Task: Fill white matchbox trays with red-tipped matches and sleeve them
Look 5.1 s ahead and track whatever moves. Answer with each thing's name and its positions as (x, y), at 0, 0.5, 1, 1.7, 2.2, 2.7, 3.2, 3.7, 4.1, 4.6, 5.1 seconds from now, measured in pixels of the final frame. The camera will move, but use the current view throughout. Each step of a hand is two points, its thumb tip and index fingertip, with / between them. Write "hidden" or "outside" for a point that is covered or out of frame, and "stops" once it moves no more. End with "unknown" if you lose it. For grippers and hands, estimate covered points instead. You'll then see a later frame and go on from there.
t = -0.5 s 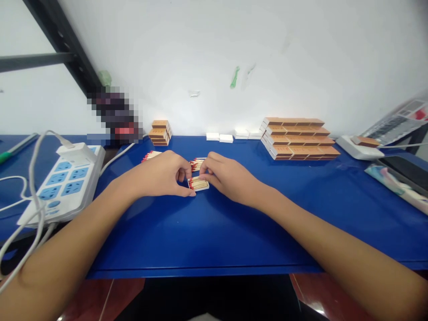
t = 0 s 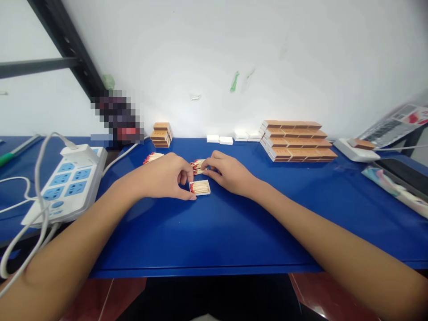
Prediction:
right hand: (205, 171)/(203, 171) (208, 172)/(209, 175) (207, 180)/(208, 182) (209, 171)/(211, 174) (206, 172)/(207, 172) (209, 171)/(211, 174) (208, 178)/(209, 182) (206, 181)/(207, 181) (205, 183)/(205, 182) (208, 185)/(212, 189) (207, 185)/(211, 186)

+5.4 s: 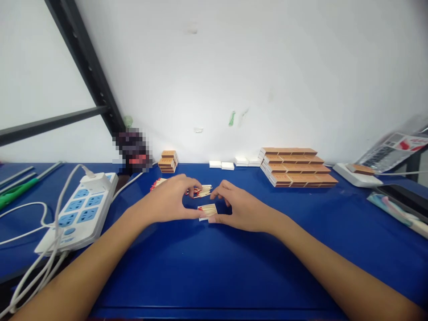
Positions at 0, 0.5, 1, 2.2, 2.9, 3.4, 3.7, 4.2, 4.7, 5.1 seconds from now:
white matchbox tray: (207, 211) (206, 210) (208, 210) (224, 179) (223, 184) (224, 171) hidden hidden hidden hidden
orange matchbox sleeve: (167, 161) (166, 160) (167, 160) (203, 177) (207, 181) (211, 173) (215, 172) (285, 135) (288, 171) (290, 192)
left hand: (205, 218)/(203, 198) (169, 166)/(162, 155) (172, 167)/(170, 159) (212, 186)/(209, 177) (213, 190)/(211, 179) (215, 185)/(211, 169) (218, 185)/(212, 167) (216, 187)/(215, 174) (210, 184)/(210, 181) (206, 179)/(204, 178)
right hand: (211, 219)/(213, 202) (215, 217)/(212, 204) (214, 219)/(211, 209) (226, 186)/(225, 176) (224, 191)/(219, 180) (226, 178)/(225, 164) (221, 186)/(212, 166) (288, 135)/(287, 134) unknown

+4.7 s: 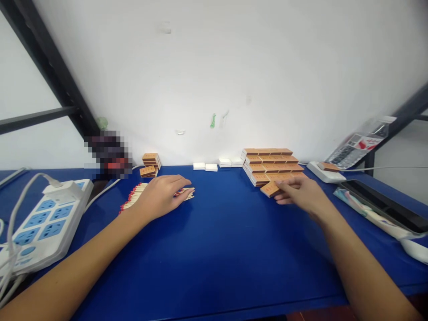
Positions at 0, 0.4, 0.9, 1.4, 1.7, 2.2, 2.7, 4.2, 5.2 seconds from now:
orange matchbox sleeve: (264, 174) (268, 193) (264, 189) stops
white matchbox tray: (211, 168) (211, 168) (211, 168) (209, 168) (210, 176) (184, 184) (172, 169) (196, 221) (195, 218)
left hand: (190, 190)/(190, 186) (186, 185)/(185, 184) (185, 185)/(186, 187) (176, 182)/(177, 174) (181, 190)/(180, 181) (185, 192)/(184, 180) (174, 178)/(170, 176) (192, 231)/(189, 219) (193, 229)/(189, 217)

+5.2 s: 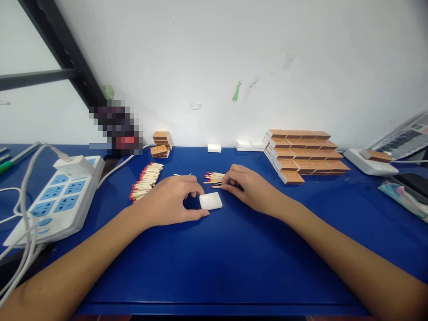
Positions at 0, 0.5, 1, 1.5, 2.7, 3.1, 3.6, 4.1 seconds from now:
red-tipped match: (217, 187) (210, 196) (215, 203) (215, 203) hidden hidden hidden hidden
right hand: (224, 185)/(225, 188) (219, 191)/(219, 194) (223, 183)/(225, 188) (215, 182)/(216, 186) (216, 200)/(221, 203) (213, 198)/(217, 202) (225, 180)/(225, 183) (222, 180)/(223, 183)

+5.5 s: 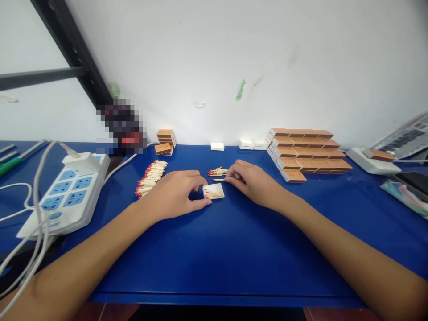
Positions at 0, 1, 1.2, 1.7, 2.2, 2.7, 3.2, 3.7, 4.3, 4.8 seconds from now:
red-tipped match: hidden hidden hidden hidden (215, 178) (215, 178) (212, 188) hidden hidden hidden
right hand: (228, 178)/(229, 181) (230, 180)/(232, 184) (230, 180)/(230, 183) (229, 179)/(230, 180) (223, 178)/(223, 178) (223, 177)/(224, 180) (223, 183)/(222, 187) (228, 176)/(229, 177) (226, 175)/(227, 176) (229, 176)/(230, 178)

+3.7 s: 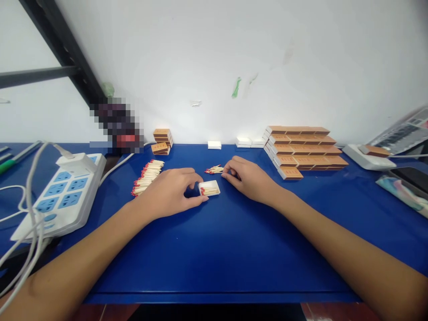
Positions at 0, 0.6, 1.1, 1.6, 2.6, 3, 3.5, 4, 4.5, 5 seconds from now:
red-tipped match: hidden hidden hidden (219, 176) (215, 181) (211, 187) hidden hidden hidden hidden
right hand: (225, 174)/(226, 175) (223, 174)/(224, 174) (226, 174)/(227, 176) (228, 175)/(229, 178) (226, 177)/(226, 181) (221, 181)/(217, 184) (222, 176)/(219, 175) (222, 178)/(222, 180) (223, 177)/(225, 179) (220, 180)/(220, 180)

